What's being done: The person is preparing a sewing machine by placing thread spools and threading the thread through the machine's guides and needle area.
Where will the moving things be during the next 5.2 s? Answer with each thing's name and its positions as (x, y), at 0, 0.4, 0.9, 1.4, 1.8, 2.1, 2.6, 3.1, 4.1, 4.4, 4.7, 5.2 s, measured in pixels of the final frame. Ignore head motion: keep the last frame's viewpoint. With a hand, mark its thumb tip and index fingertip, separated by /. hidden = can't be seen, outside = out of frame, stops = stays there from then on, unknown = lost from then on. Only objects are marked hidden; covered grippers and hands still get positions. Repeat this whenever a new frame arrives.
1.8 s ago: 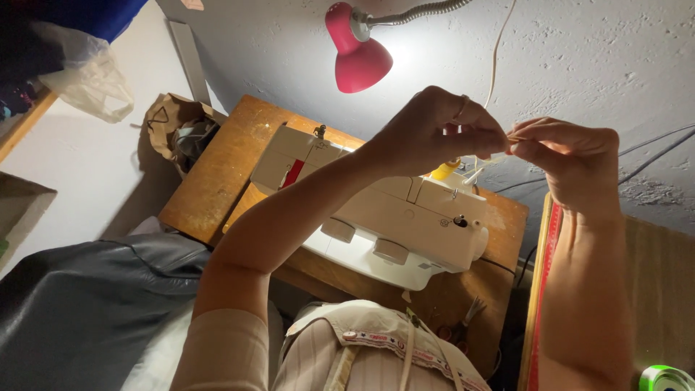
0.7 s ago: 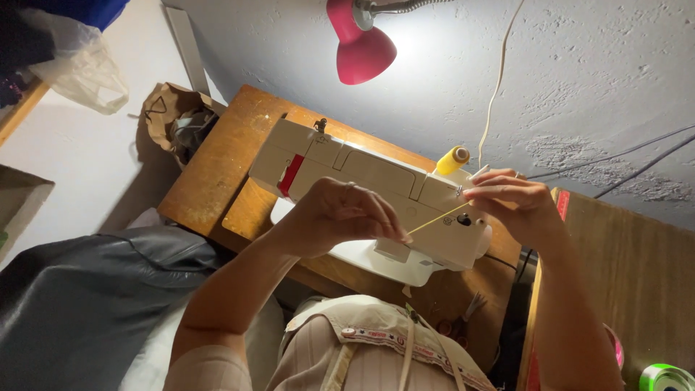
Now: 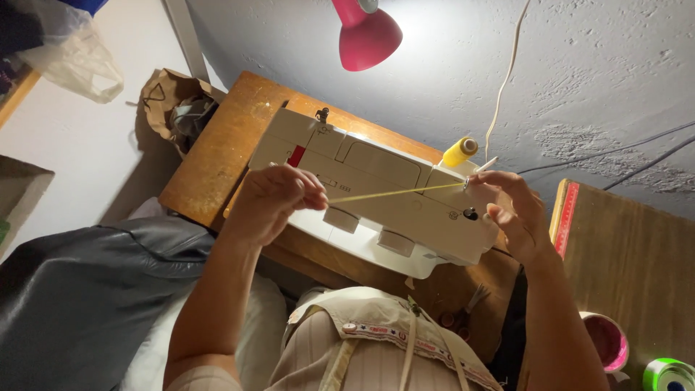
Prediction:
yellow sewing thread: (395, 192) (375, 153) (351, 117) (360, 123) (294, 105) (284, 103) (287, 105) (278, 170) (282, 225) (288, 221) (299, 213) (304, 197)
left hand: (304, 186)/(311, 187) (255, 114)/(266, 113) (248, 51)/(252, 53) (276, 63)/(283, 71) (248, 80)/(255, 87) (225, 75)/(235, 80) (244, 83)/(258, 83) (239, 201)/(249, 202) (266, 248)/(270, 249) (275, 242)/(280, 242) (294, 231)/(298, 235) (302, 207)/(298, 219)
right hand: (497, 204)/(478, 174) (497, 198)/(482, 169) (509, 201)/(493, 179) (510, 206)/(495, 192) (510, 204)/(494, 192) (510, 206)/(493, 192) (510, 210)/(495, 197) (513, 212)/(497, 202) (508, 209)/(489, 204) (508, 207)/(490, 205) (518, 211)/(498, 204) (515, 214)/(497, 207)

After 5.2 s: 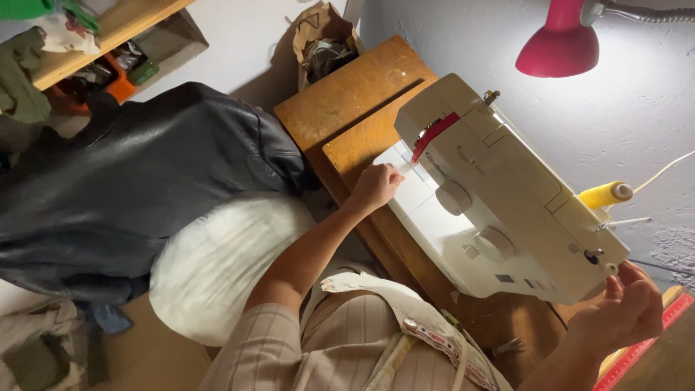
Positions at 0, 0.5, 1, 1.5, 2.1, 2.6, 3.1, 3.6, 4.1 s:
yellow sewing thread: (409, 168) (403, 157) (387, 158) (454, 123) (477, 90) (384, 131) (385, 195) (381, 181) (359, 181)
left hand: (403, 177)/(392, 185) (389, 162)/(380, 168) (371, 155)/(360, 162) (455, 112)/(447, 122) (485, 66)/(479, 80) (367, 125)/(355, 132) (372, 213)/(368, 220) (367, 192)/(366, 195) (332, 202)/(332, 201)
right hand: (639, 284)/(619, 269) (620, 276)/(615, 266) (606, 277)/(588, 268) (594, 283)/(601, 273) (575, 291)/(605, 283) (567, 293)/(601, 283) (526, 321)/(514, 317) (383, 198)/(388, 190) (376, 175)/(380, 173)

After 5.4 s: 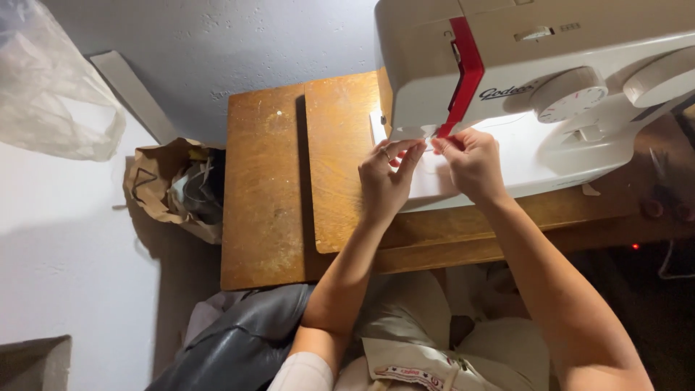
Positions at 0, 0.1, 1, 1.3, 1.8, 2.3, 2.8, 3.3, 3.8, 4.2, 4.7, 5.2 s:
yellow sewing thread: (429, 148) (434, 148) (436, 142) (430, 153) (429, 192) (434, 196) (431, 190) (424, 185) (396, 167) (425, 150) stops
left hand: (423, 148)/(422, 142) (421, 146)/(421, 140) (432, 143)/(427, 137) (429, 143)/(418, 140) (431, 188)/(432, 191) (434, 196)/(437, 198) (431, 196)/(432, 191) (413, 207)/(416, 203) (363, 206)/(360, 201) (423, 150)/(417, 146) (425, 144)/(410, 148) (415, 138)/(407, 142)
right hand: (439, 140)/(436, 146) (449, 138)/(446, 152) (436, 149)/(439, 157) (433, 168)/(428, 166) (431, 202)/(426, 207) (433, 209)/(431, 212) (433, 206)/(432, 206) (434, 163)/(430, 168) (430, 159)/(427, 164) (426, 153)/(423, 158) (443, 149)/(446, 163) (436, 148)/(442, 158)

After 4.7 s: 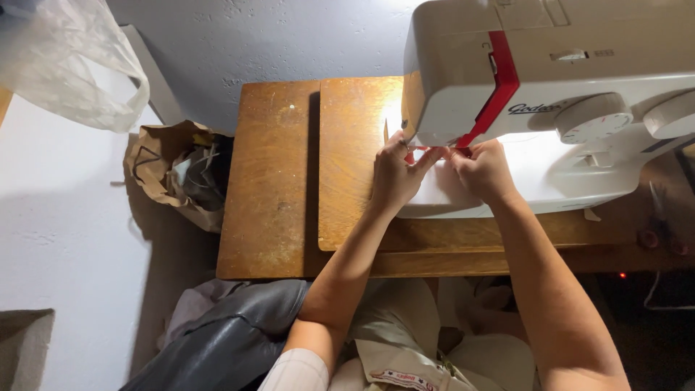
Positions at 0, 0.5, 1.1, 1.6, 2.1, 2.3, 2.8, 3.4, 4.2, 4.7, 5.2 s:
yellow sewing thread: (444, 150) (440, 150) (443, 154) (441, 155) (439, 159) (440, 162) (435, 173) (432, 199) (415, 182) (421, 191) (420, 205)
left hand: (442, 147)/(425, 149) (432, 140)/(422, 144) (430, 146)/(419, 156) (432, 147)/(421, 157) (425, 143)/(417, 143) (432, 143)/(415, 136) (426, 169)/(418, 174) (432, 198)/(429, 197) (407, 209)/(407, 206) (416, 217)/(416, 215) (420, 231)/(419, 230)
right hand: (455, 155)/(456, 169) (450, 153)/(454, 163) (464, 157)/(468, 172) (461, 154)/(463, 169) (449, 165)/(444, 161) (450, 170)/(443, 165) (454, 178)/(450, 178) (427, 233)/(421, 232) unknown

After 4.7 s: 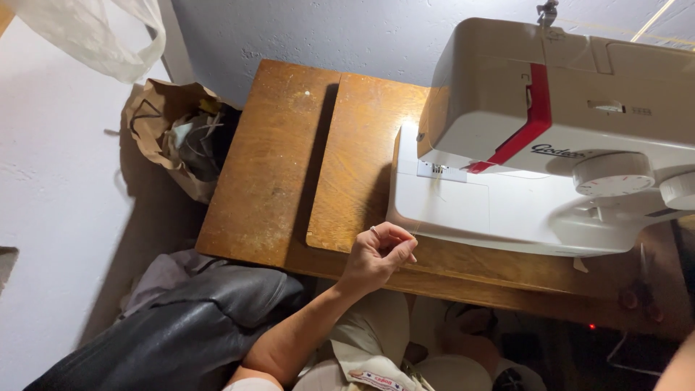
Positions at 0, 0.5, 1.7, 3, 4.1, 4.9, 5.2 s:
yellow sewing thread: (426, 217) (422, 231) (442, 254) (399, 233) (410, 245) (397, 236) (411, 252)
left hand: (416, 242)/(416, 240) (417, 257)/(417, 256) (430, 293)/(429, 282) (385, 264)/(383, 259) (396, 280)/(398, 275) (381, 270)/(380, 268) (395, 283)/(400, 281)

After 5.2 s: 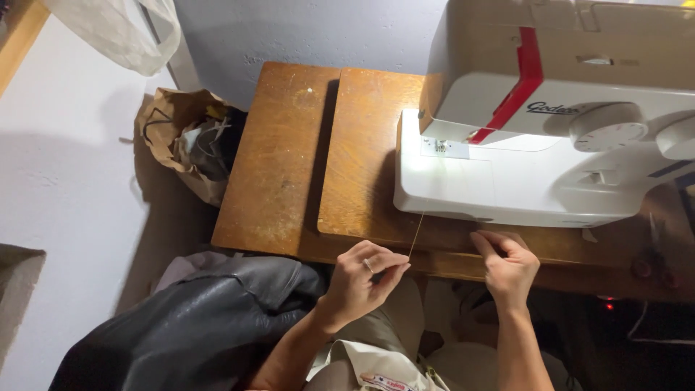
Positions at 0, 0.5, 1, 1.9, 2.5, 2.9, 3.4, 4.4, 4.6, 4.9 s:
yellow sewing thread: (418, 230) (453, 242) (446, 240) (437, 227) (448, 233) (446, 223) (454, 233) (435, 221) (426, 216) (401, 201)
left hand: (405, 261)/(409, 259) (451, 294)/(450, 278) (444, 283)/(449, 281) (440, 266)/(444, 267) (436, 226)/(432, 221) (437, 226)/(444, 228) (421, 230)/(424, 227) (442, 247)/(451, 241) (431, 244)/(438, 238) (389, 223)/(398, 213)
right hand: (473, 235)/(478, 232) (413, 279)/(413, 269) (453, 233)/(435, 226) (427, 247)/(428, 242) (442, 255)/(438, 246) (445, 259)/(457, 242) (458, 254)/(461, 251) (427, 213)/(418, 218) (410, 213)/(402, 213) (435, 234)/(431, 233)

